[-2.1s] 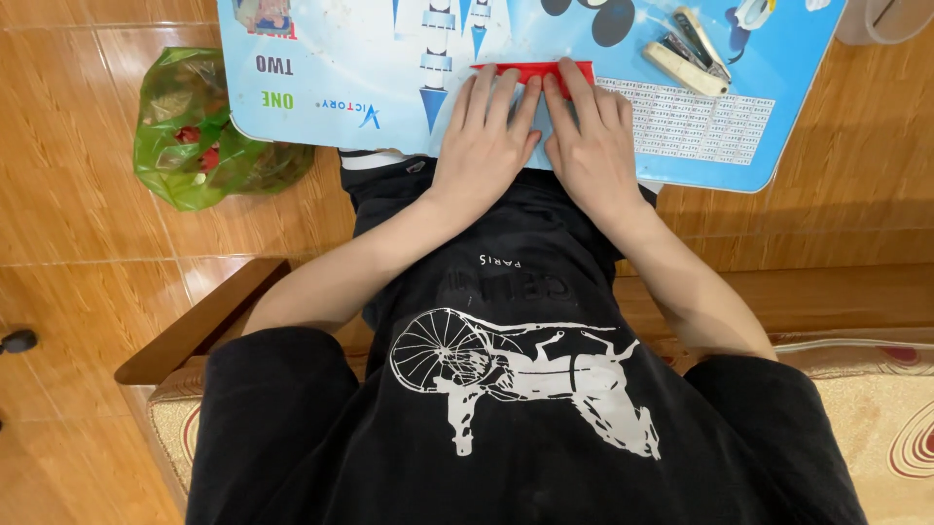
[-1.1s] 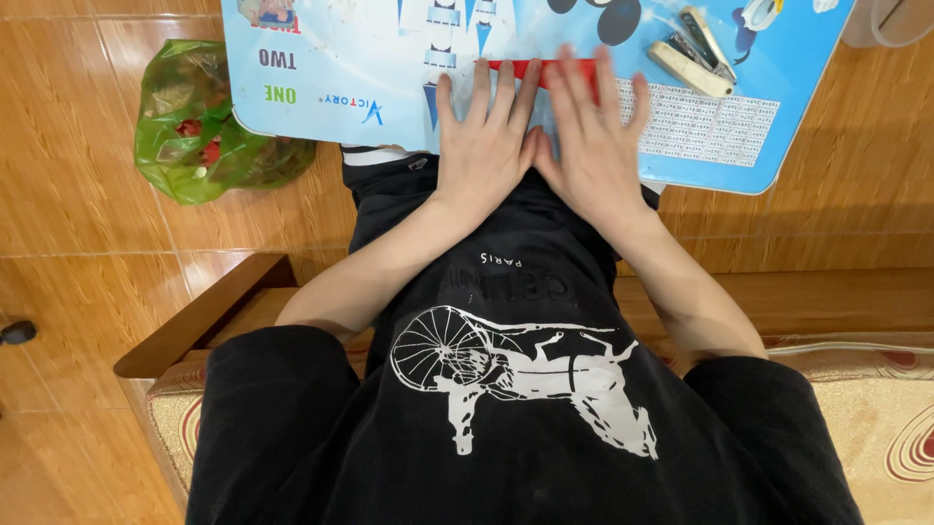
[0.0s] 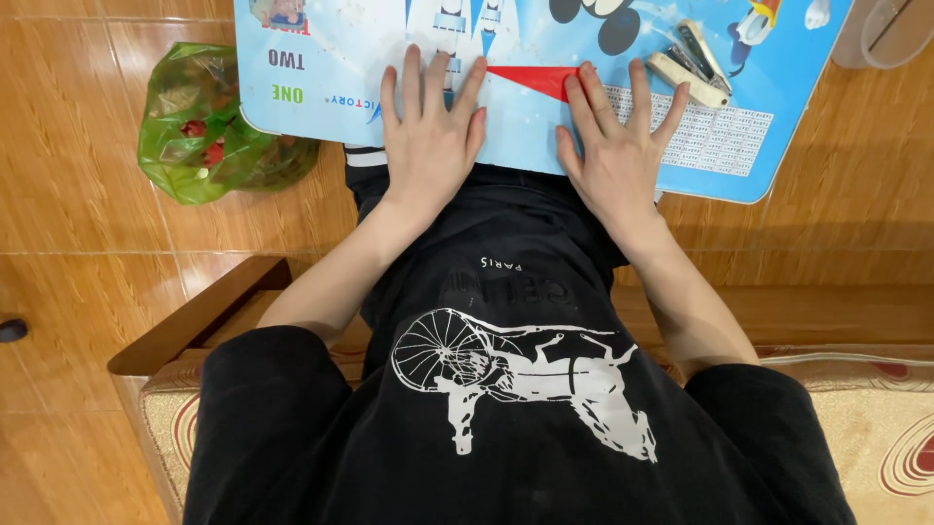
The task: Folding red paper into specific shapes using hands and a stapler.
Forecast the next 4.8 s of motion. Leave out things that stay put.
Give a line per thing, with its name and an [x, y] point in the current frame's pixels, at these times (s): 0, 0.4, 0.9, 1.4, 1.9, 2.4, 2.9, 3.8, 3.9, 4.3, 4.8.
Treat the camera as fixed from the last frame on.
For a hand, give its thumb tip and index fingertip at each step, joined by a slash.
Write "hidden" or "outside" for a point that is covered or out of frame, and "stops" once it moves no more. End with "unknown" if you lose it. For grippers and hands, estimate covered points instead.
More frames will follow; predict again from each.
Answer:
red folded paper: [549, 80] [548, 86] [546, 165] [581, 141] [564, 167] [565, 184] [556, 184] [560, 169] [560, 165] [614, 112] [574, 92]
left hand: [482, 109]/[477, 58] [539, 153]/[537, 92] [477, 123]/[481, 86] [530, 108]/[550, 91] [567, 123]/[573, 116] [565, 124]/[586, 126] [552, 119]/[578, 124] [553, 107]/[575, 109] [557, 106]/[578, 106] [555, 159]/[586, 80] [544, 99]/[552, 85]
right hand: [566, 127]/[578, 85] [564, 134]/[575, 95] [567, 181]/[572, 157] [593, 162]/[592, 153] [588, 157]/[587, 136] [593, 118]/[582, 105] [586, 112]/[574, 104] [577, 100]/[575, 92] [578, 100]/[577, 91] [672, 47]/[662, 46] [655, 57]/[648, 49]

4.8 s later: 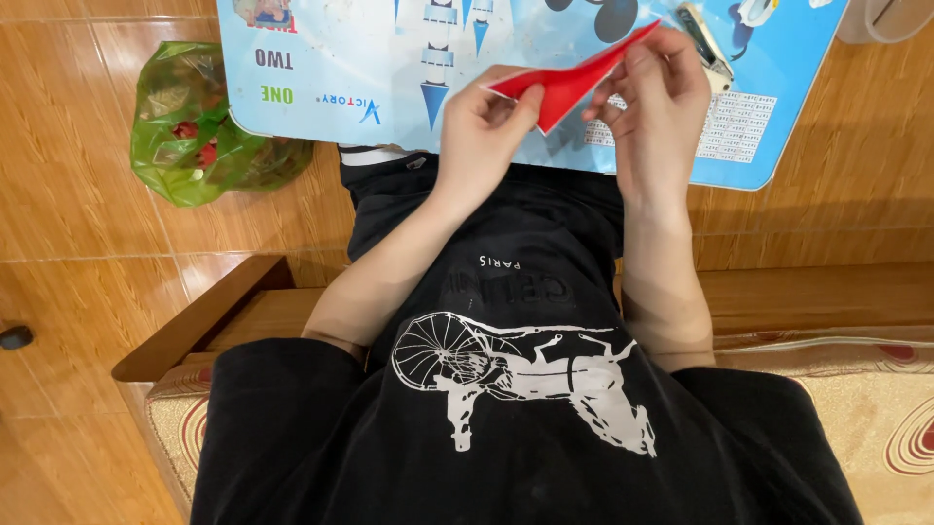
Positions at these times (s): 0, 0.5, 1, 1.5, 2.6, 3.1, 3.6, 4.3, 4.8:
red folded paper: [566, 85] [563, 81] [591, 68] [583, 131] [628, 151] [649, 133] [654, 134] [645, 140] [601, 202]
left hand: [536, 92]/[543, 77] [537, 87]/[545, 71] [541, 87]/[557, 51] [547, 163]/[586, 141] [556, 131]/[576, 122] [577, 183]/[597, 136] [574, 171]/[602, 134] [566, 129]/[582, 104] [553, 165]/[572, 150]
right hand: [647, 46]/[640, 38] [553, 117]/[557, 110] [566, 103]/[575, 96] [593, 130]/[577, 132] [587, 148]/[590, 143] [649, 145]/[629, 152] [638, 146]/[623, 151] [609, 150]/[625, 121] [664, 329]/[575, 176]

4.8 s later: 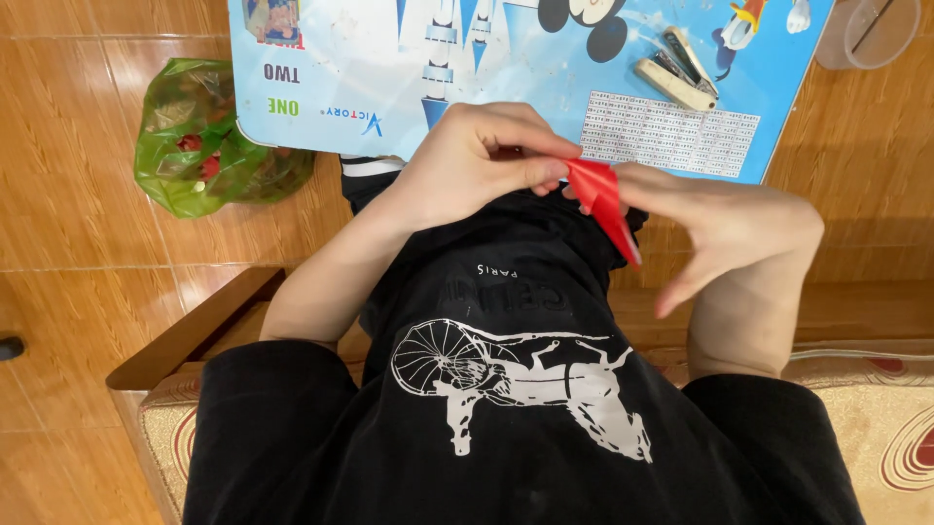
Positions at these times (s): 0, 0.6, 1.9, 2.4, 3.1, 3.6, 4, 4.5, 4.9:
red folded paper: [603, 201] [604, 155] [591, 108] [585, 86] [601, 47] [572, 49] [592, 61] [594, 63] [578, 128]
left hand: [556, 165]/[575, 151] [547, 164]/[569, 136] [571, 88]/[581, 72] [565, 78]/[569, 55] [577, 115]/[580, 33] [558, 82]/[564, 43] [570, 98]/[579, 50] [573, 101]/[579, 50] [562, 86]/[583, 56]
right hand: [664, 326]/[578, 177] [591, 184]/[571, 155] [607, 107]/[597, 90] [587, 109]/[594, 79] [602, 74]/[611, 47] [608, 73]/[609, 43] [611, 51]/[620, 37] [613, 54]/[615, 60] [593, 106]/[590, 90]

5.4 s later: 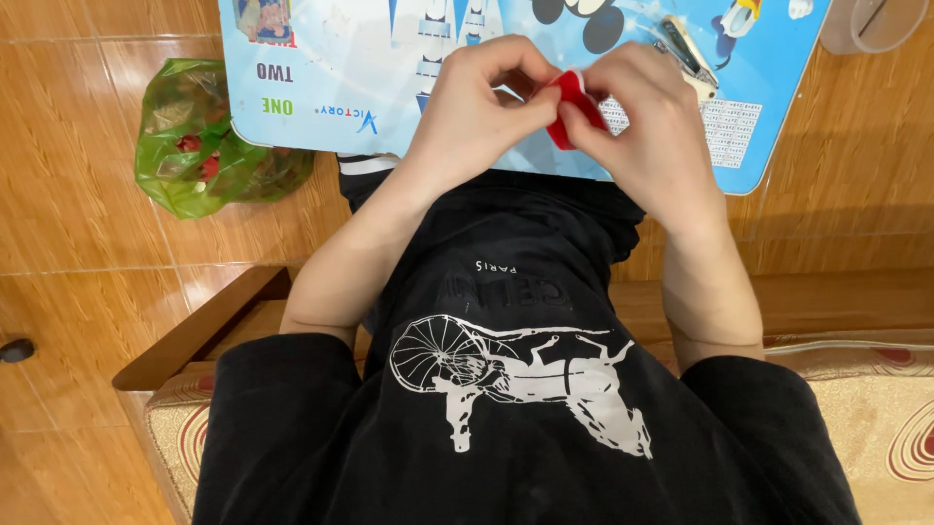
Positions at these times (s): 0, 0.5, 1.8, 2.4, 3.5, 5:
red folded paper: [575, 112] [597, 57] [602, 129] [595, 107] [596, 91] [590, 114]
left hand: [554, 93]/[551, 89] [552, 66]/[555, 52] [559, 155]/[607, 117] [579, 129]/[573, 108] [574, 102]/[583, 77] [564, 81]/[579, 64]
right hand: [566, 119]/[585, 91] [571, 91]/[585, 81] [602, 138]/[594, 130] [611, 110]/[587, 108] [627, 79]/[602, 82] [586, 79]/[604, 58]

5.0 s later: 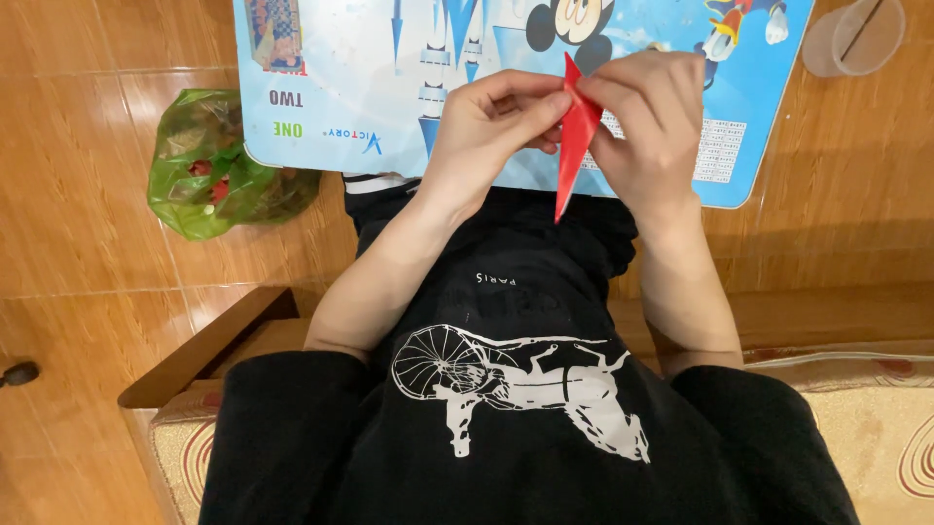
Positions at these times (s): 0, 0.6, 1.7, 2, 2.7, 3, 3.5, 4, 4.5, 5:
red folded paper: [576, 131] [634, 108] [630, 106] [631, 102] [623, 82] [619, 83] [617, 93] [600, 72] [613, 77] [639, 103]
left hand: [551, 102]/[565, 86] [576, 123]/[580, 85] [568, 129]/[570, 92] [567, 130]/[571, 94] [567, 129]/[573, 98] [567, 131]/[573, 101] [572, 140]/[581, 113] [553, 121]/[570, 102] [557, 123]/[567, 102] [568, 138]/[580, 117]
right hand: [572, 99]/[586, 80] [595, 100]/[609, 99] [601, 143]/[592, 121] [587, 129]/[571, 121] [652, 80]/[655, 60] [623, 86]/[639, 61] [635, 71]/[638, 75] [671, 70]/[657, 55] [588, 140]/[597, 104] [584, 155]/[593, 134]

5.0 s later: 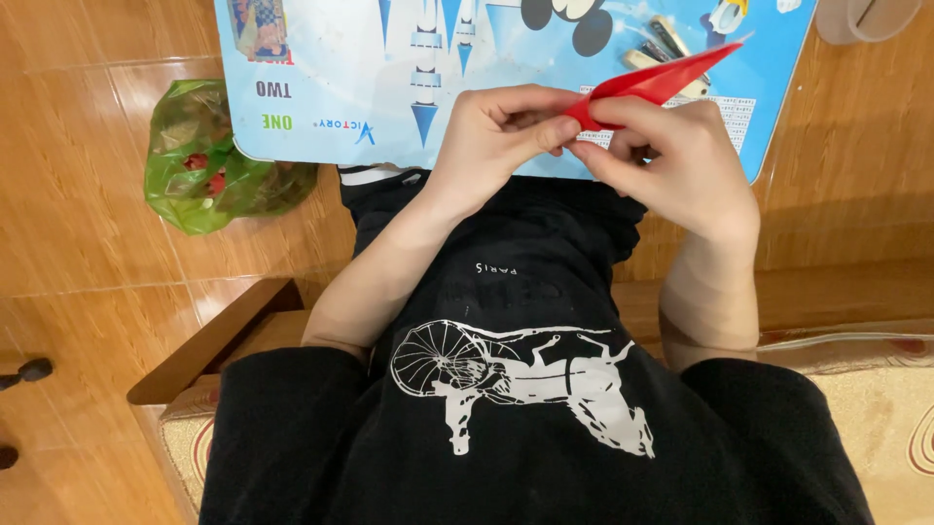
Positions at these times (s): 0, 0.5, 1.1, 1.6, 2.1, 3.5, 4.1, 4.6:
red folded paper: [645, 85] [642, 88] [646, 104] [632, 128] [636, 124] [636, 136] [597, 188] [577, 165]
left hand: [569, 125]/[582, 101] [566, 126]/[577, 100] [569, 137]/[579, 107] [563, 131]/[581, 100] [556, 130]/[584, 114] [567, 135]/[585, 115] [541, 109]/[572, 100] [539, 105]/[569, 101]
right hand: [587, 142]/[596, 119] [591, 147]/[592, 120] [592, 153]/[596, 136] [585, 156]/[590, 146] [575, 158]/[584, 146] [606, 142]/[612, 115] [596, 153]/[593, 140] [566, 137]/[587, 117]

